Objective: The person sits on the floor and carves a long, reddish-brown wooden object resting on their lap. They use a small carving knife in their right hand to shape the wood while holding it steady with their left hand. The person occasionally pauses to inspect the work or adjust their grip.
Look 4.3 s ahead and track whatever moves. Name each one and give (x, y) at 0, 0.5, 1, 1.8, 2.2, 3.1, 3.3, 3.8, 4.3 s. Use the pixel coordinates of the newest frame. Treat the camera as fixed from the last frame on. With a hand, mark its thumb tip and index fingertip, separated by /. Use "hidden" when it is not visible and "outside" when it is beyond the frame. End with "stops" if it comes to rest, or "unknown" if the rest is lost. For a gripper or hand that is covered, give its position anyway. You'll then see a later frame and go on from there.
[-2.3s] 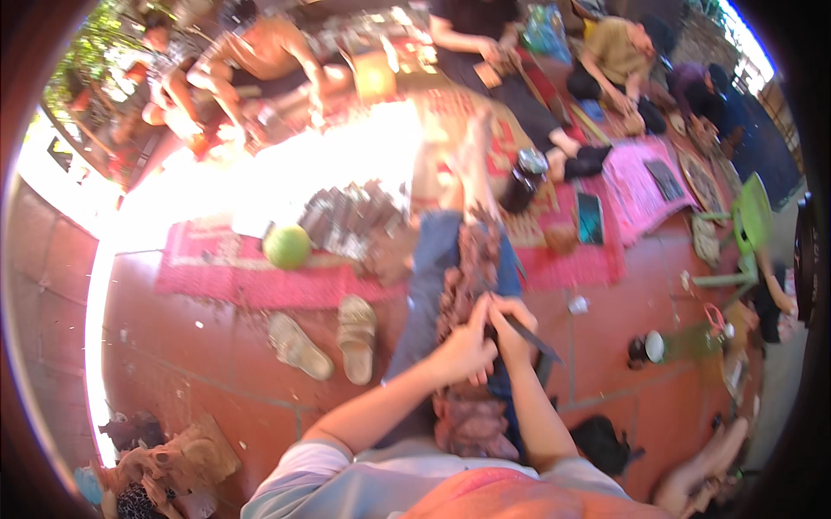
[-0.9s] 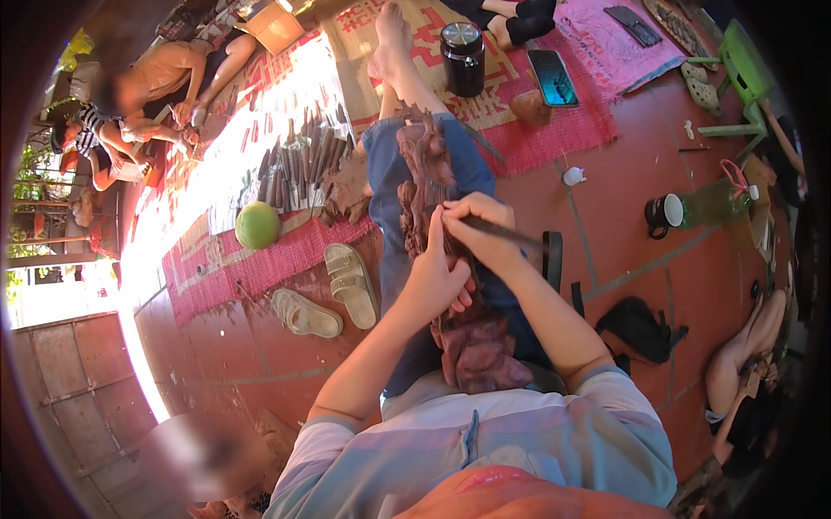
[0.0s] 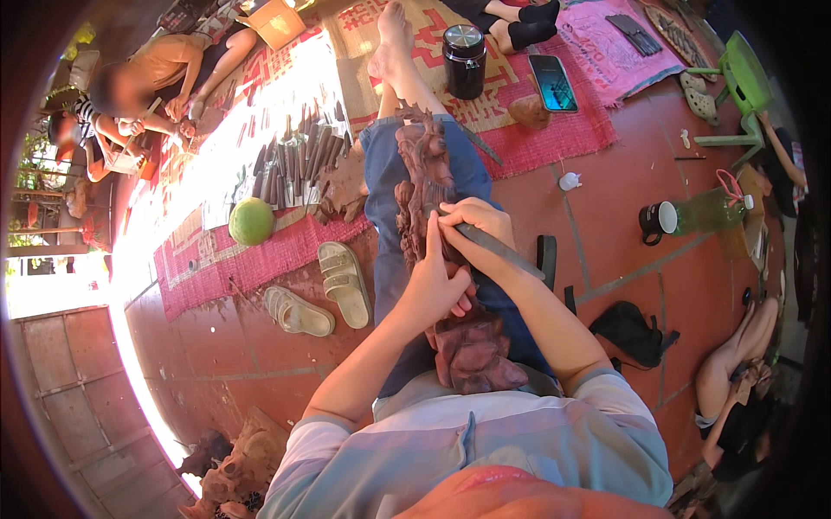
flat metal carving knife: (493, 247) (500, 223) (496, 232) (506, 217) (504, 240) (497, 222) (498, 232) (498, 234) (535, 231)
left hand: (460, 266)/(431, 211) (463, 255)/(436, 197) (463, 265)/(436, 206) (474, 249)/(441, 194) (465, 265)/(436, 205) (463, 261)/(432, 199) (458, 274)/(431, 212) (460, 262)/(439, 207) (438, 267)/(437, 234)
right hand: (446, 217)/(448, 214) (450, 210)/(454, 208) (453, 218)/(456, 214) (459, 201)/(460, 200) (453, 216)/(455, 212) (452, 204)/(456, 200) (449, 218)/(453, 216) (453, 214)/(457, 213) (507, 212)/(506, 217)

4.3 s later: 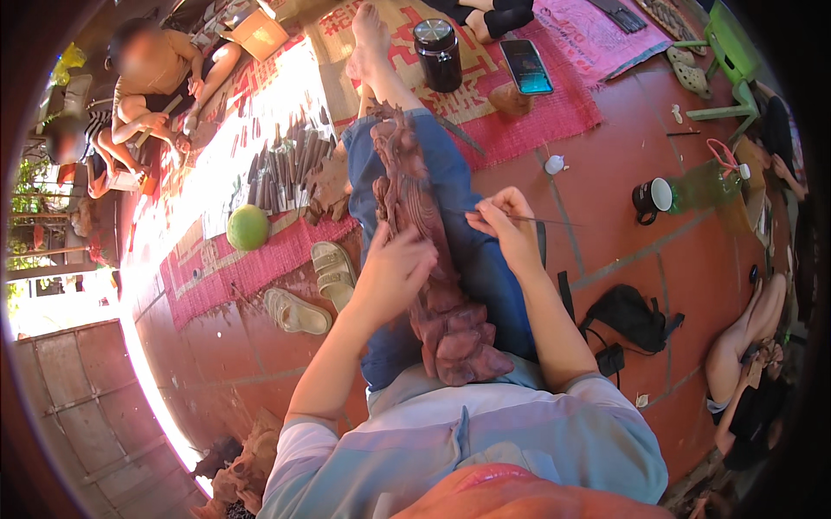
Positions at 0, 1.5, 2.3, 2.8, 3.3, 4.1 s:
flat metal carving knife: (514, 218) (491, 242) (490, 205) (547, 221) (486, 193) (477, 165)
left hand: (419, 260)/(416, 228) (389, 270)/(388, 246) (388, 269)/(387, 246) (424, 201)/(402, 162) (355, 239)/(359, 221) (380, 241)/(380, 225)
right hand: (483, 201)/(483, 206) (442, 216)/(448, 216) (441, 197)/(446, 197) (509, 204)/(508, 208) (456, 184)/(462, 186) (432, 166)/(439, 165)

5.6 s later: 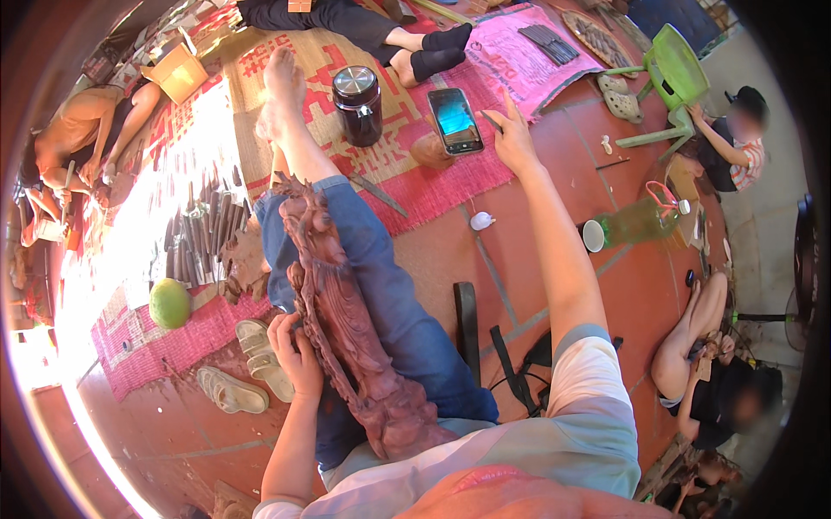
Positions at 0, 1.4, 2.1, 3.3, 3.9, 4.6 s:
flat metal carving knife: (493, 123) (521, 150) (483, 259) (385, 257) (378, 237) (397, 257)
right hand: (498, 131)/(479, 110) (518, 153)/(500, 131) (480, 235)/(463, 225) (343, 255)/(343, 250) (332, 252)/(344, 247) (338, 251)/(347, 250)

